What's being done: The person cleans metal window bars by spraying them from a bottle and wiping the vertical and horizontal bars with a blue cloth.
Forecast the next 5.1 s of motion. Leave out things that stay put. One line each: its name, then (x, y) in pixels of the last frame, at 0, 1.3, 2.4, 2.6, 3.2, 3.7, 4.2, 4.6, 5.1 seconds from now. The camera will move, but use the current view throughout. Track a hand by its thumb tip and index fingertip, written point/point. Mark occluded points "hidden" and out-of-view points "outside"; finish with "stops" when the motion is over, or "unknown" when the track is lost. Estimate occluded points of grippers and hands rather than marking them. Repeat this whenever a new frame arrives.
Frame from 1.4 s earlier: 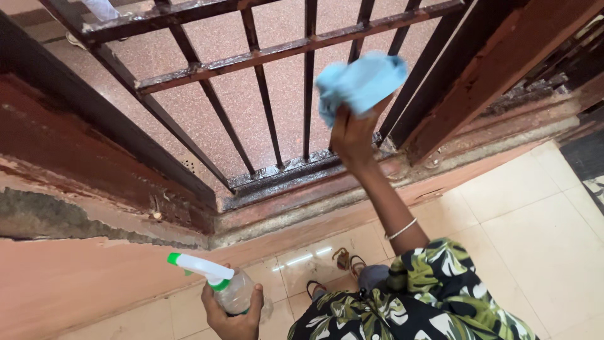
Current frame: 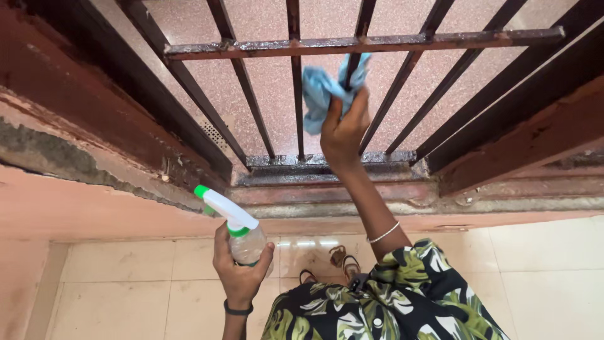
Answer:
blue cloth: (326, 90) (284, 158) (268, 146) (329, 92) (298, 148) (377, 97) (351, 131) (457, 86) (394, 119)
clear spray bottle with white and green nozzle: (242, 236) (246, 237) (245, 235) (259, 231) (275, 226) (258, 206) (266, 195) (264, 188) (266, 175)
left hand: (271, 245)/(237, 221) (271, 248)/(239, 222) (272, 244)/(239, 219) (282, 241)/(253, 213) (295, 237)/(266, 208) (296, 204)/(261, 185) (298, 197)/(263, 179) (297, 191)/(264, 175) (297, 182)/(259, 165)
right hand: (337, 99)/(348, 86) (291, 152)/(301, 144) (286, 156)/(277, 136) (281, 135)/(317, 109) (302, 162)/(288, 142) (341, 86)/(366, 65) (331, 131)/(340, 124) (408, 102)/(403, 103) (372, 120)/(375, 117)

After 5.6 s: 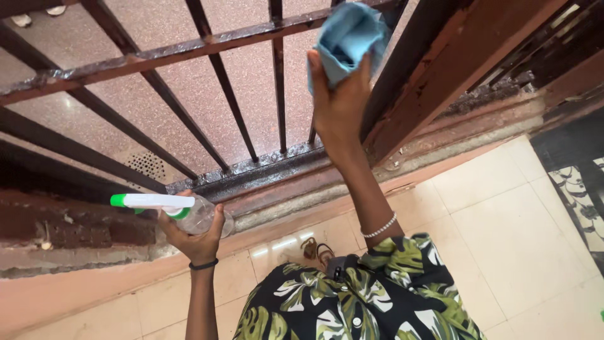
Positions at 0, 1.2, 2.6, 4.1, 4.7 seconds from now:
blue cloth: (350, 42) (345, 77) (326, 102) (324, 136) (328, 121)
clear spray bottle with white and green nozzle: (181, 211) (182, 208) (174, 217) (268, 195) (269, 206)
left hand: (219, 206)/(175, 199) (221, 205)/(169, 198) (214, 211)/(166, 205) (292, 201)/(265, 176) (294, 211)/(258, 183)
right hand: (316, 66)/(323, 59) (314, 77)/(318, 70) (300, 94)/(304, 97) (303, 136)/(306, 132) (306, 117)/(315, 113)

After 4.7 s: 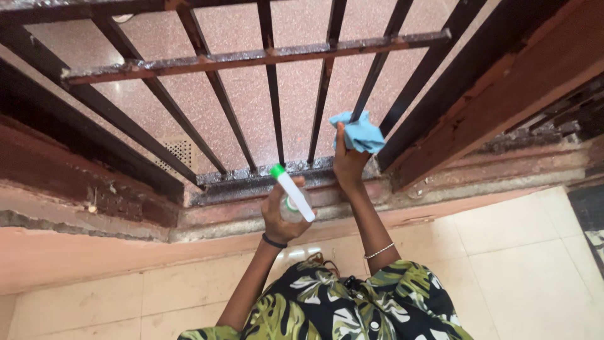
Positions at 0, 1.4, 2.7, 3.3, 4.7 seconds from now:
blue cloth: (360, 133) (394, 92) (345, 141) (373, 104) (310, 144)
clear spray bottle with white and green nozzle: (293, 202) (294, 259) (261, 251) (273, 245) (249, 236)
left hand: (315, 212)/(287, 180) (301, 246)/(308, 204) (243, 243)/(236, 194) (290, 242)/(256, 201) (257, 232)/(218, 203)
right hand: (340, 126)/(349, 124) (357, 90)/(360, 93) (331, 142)/(363, 123) (358, 102)/(384, 85) (305, 146)/(307, 136)

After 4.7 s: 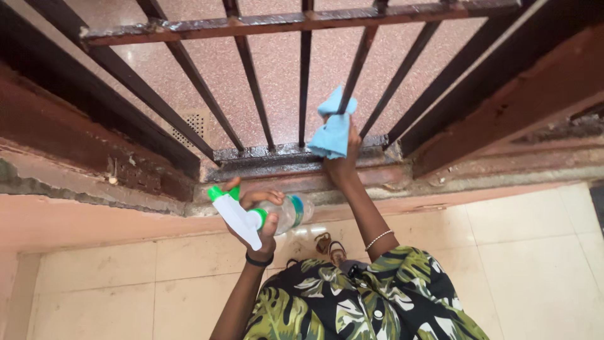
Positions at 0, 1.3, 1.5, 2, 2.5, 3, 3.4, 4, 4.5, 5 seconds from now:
blue cloth: (333, 127) (338, 109) (328, 136) (401, 110) (357, 134) (415, 72) (354, 150) (341, 80) (341, 149) (326, 111)
clear spray bottle with white and green nozzle: (268, 215) (298, 207) (305, 202) (302, 203) (305, 200) (300, 201) (297, 202) (295, 199) (294, 205) (271, 231)
left hand: (277, 212)/(238, 179) (302, 201)/(294, 186) (305, 198)/(295, 181) (308, 196)/(298, 179) (308, 194)/(284, 167) (311, 196)/(281, 169) (307, 194)/(278, 168) (307, 193)/(277, 169) (303, 196)/(278, 177) (272, 225)/(262, 208)
right hand: (327, 129)/(331, 119) (323, 110)/(337, 86) (321, 137)/(330, 113) (376, 102)/(406, 63) (358, 121)/(377, 105) (379, 78)/(400, 58) (348, 141)/(360, 130) (322, 86)/(334, 68) (323, 144)/(338, 126) (287, 129)/(298, 112)

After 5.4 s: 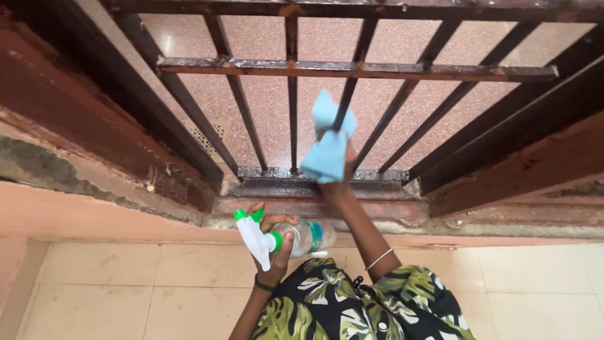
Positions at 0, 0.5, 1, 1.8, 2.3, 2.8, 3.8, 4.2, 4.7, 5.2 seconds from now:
blue cloth: (328, 140) (319, 173) (283, 159) (318, 148) (399, 128) (341, 165) (378, 157) (394, 138) (442, 157) (415, 150)
clear spray bottle with white and green nozzle: (286, 239) (278, 235) (261, 235) (265, 224) (264, 222) (269, 222) (275, 219) (274, 216) (274, 209) (268, 213)
left hand: (291, 233)/(276, 212) (289, 230)/(261, 202) (270, 229)/(260, 210) (268, 218)/(266, 205) (270, 216)/(262, 200) (273, 215)/(262, 196) (280, 211)/(273, 196) (279, 209)/(271, 194) (280, 204)/(262, 182) (271, 205)/(255, 185)
right hand: (315, 146)/(321, 139) (299, 174)/(319, 153) (285, 167)/(297, 145) (311, 148)/(327, 126) (362, 137)/(412, 117) (353, 171)/(363, 151) (375, 149)/(395, 136) (389, 124)/(402, 117) (439, 145)/(476, 130) (405, 150)/(443, 136)

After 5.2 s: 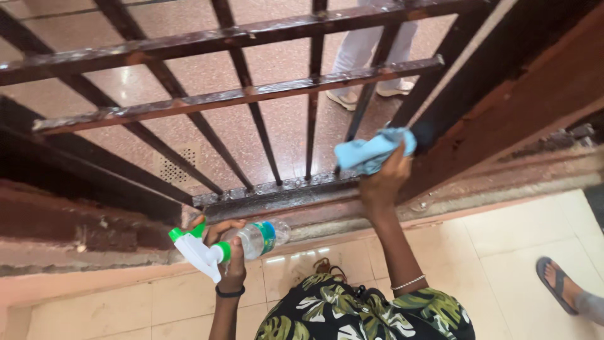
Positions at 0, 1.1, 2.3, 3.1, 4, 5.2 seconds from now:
blue cloth: (374, 151) (325, 170) (331, 140) (306, 128) (310, 130) (298, 174)
left hand: (240, 237)/(220, 220) (247, 233)/(231, 214) (250, 237)/(234, 218) (244, 240)/(236, 225) (243, 241)/(237, 227) (242, 237)/(232, 219)
right hand: (365, 152)/(397, 132) (334, 168)/(349, 149) (311, 142)/(340, 114) (289, 134)/(316, 106) (295, 130)/(318, 99) (301, 175)/(307, 155)

